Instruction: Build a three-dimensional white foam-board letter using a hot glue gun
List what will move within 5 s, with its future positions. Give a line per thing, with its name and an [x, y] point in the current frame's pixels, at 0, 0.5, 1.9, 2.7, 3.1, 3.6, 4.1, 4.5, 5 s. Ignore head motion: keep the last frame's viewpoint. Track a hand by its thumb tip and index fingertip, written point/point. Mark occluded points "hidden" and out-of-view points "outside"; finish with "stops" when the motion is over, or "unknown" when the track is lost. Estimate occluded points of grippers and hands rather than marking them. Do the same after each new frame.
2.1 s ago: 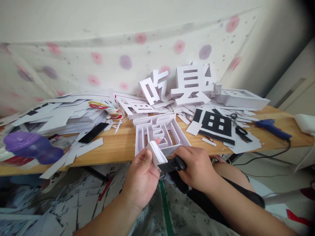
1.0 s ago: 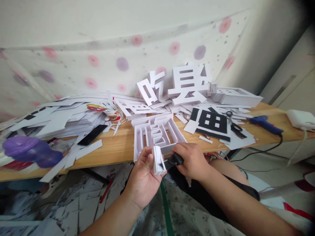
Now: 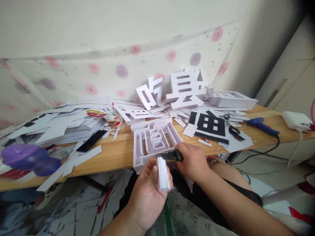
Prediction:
black utility knife: [171, 155] [178, 156] [195, 136] stops
small white foam-board piece: [163, 174] [158, 165] [145, 157] [148, 163] [143, 166] [142, 171] [147, 162] [145, 162] [147, 167]
left hand: [157, 163]/[158, 162] [153, 159]/[152, 157] [147, 164]/[145, 155] [148, 171]/[144, 165] [147, 173]/[142, 171] [141, 170]/[139, 174] [141, 158]/[143, 158] [142, 158]/[141, 163] [142, 162]/[140, 166]
right hand: [180, 156]/[177, 155] [175, 158]/[174, 159] [147, 160]/[146, 155] [146, 168]/[148, 166] [145, 169]/[149, 167] [142, 171]/[150, 168] [153, 156]/[153, 157] [148, 156]/[152, 157] [150, 154]/[154, 161]

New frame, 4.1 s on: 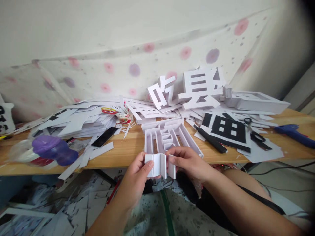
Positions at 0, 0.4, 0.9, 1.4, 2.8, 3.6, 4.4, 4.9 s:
small white foam-board piece: [160, 165] [158, 165] [160, 170] [173, 168] [164, 174] [163, 166] [159, 177] [153, 181]
left hand: [154, 160]/[155, 160] [155, 160]/[154, 165] [156, 164]/[153, 168] [159, 165]/[155, 167] [161, 164]/[161, 171] [159, 170]/[158, 172] [149, 169]/[156, 170] [152, 178]/[156, 179]
right hand: [168, 159]/[166, 160] [161, 158]/[166, 160] [164, 157]/[168, 165] [170, 152]/[173, 162] [158, 165]/[166, 165] [158, 166]/[164, 164] [152, 171]/[159, 176] [150, 171]/[150, 175]

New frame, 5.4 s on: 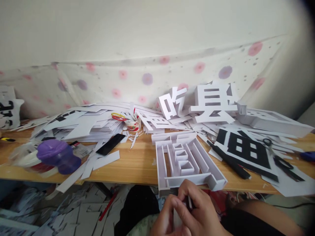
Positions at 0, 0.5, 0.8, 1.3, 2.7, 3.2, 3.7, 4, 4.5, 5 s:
blue hot glue gun: [309, 156] [309, 156] [309, 156] hidden [313, 153] [284, 150] [253, 146] [241, 158] [224, 163] [224, 164]
small white foam-board piece: [179, 215] [234, 169] [240, 164] [224, 155] hidden [177, 130] [174, 128] [175, 130] [177, 130] [178, 131]
small white foam-board piece: hidden [140, 167] [139, 151] [139, 145] stops
left hand: [185, 227]/[186, 212] [145, 164]/[144, 164] [142, 154]/[140, 154] [139, 141]/[139, 140] unknown
right hand: [175, 199]/[184, 208] [223, 171]/[223, 156] [231, 172]/[237, 157] [217, 155]/[219, 150] outside unknown

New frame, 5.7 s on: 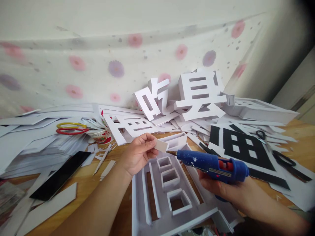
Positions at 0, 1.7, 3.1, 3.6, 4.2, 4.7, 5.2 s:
blue hot glue gun: [214, 167] [259, 158] [268, 180] [252, 192] [258, 205] [243, 198] [251, 201]
small white foam-board piece: [161, 146] [88, 218] outside hidden hidden outside hidden
left hand: [158, 142]/[153, 141] [65, 188]/[73, 179] outside/[285, 219] unknown
right hand: [201, 181]/[199, 177] [260, 170]/[224, 168] outside outside unknown

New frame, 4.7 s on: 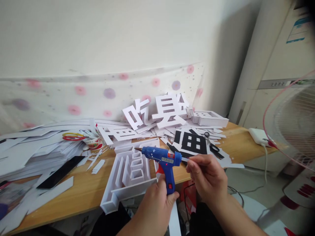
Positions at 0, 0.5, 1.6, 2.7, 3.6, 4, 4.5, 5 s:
blue hot glue gun: [164, 159] [164, 157] [192, 166] [174, 170] [177, 170] stops
small white foam-board piece: [174, 220] [170, 222] [163, 181] [143, 169] [141, 168] [142, 170] [142, 169] [138, 168]
long translucent glue stick: [214, 163] [204, 167] [217, 179] [204, 174] [210, 174] stops
left hand: [176, 191]/[173, 175] [171, 191]/[171, 176] [161, 176]/[159, 177] [141, 172]/[136, 171] [140, 172]/[134, 171] [141, 174]/[135, 173] [140, 174]/[135, 172] [137, 172]/[131, 171]
right hand: [189, 163]/[190, 163] [189, 169]/[189, 158] [192, 171]/[190, 179] [170, 189]/[166, 186] [171, 188]/[172, 190] [170, 188]/[172, 190] [171, 188]/[172, 192] [171, 189]/[174, 193]

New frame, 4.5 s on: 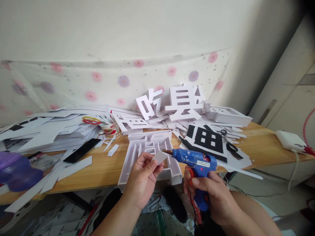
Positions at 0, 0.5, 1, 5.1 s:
blue hot glue gun: [197, 162] [197, 163] [197, 164] [158, 133]
small white foam-board piece: [159, 157] [156, 156] [154, 156] [134, 140]
long translucent glue stick: [239, 170] [241, 171] [241, 171] [172, 121]
left hand: [159, 161]/[152, 159] [156, 160]/[148, 157] [153, 159]/[146, 159] [137, 141]/[137, 143]
right hand: [191, 180]/[191, 183] [192, 181]/[192, 185] [192, 181]/[192, 185] [152, 142]/[155, 142]

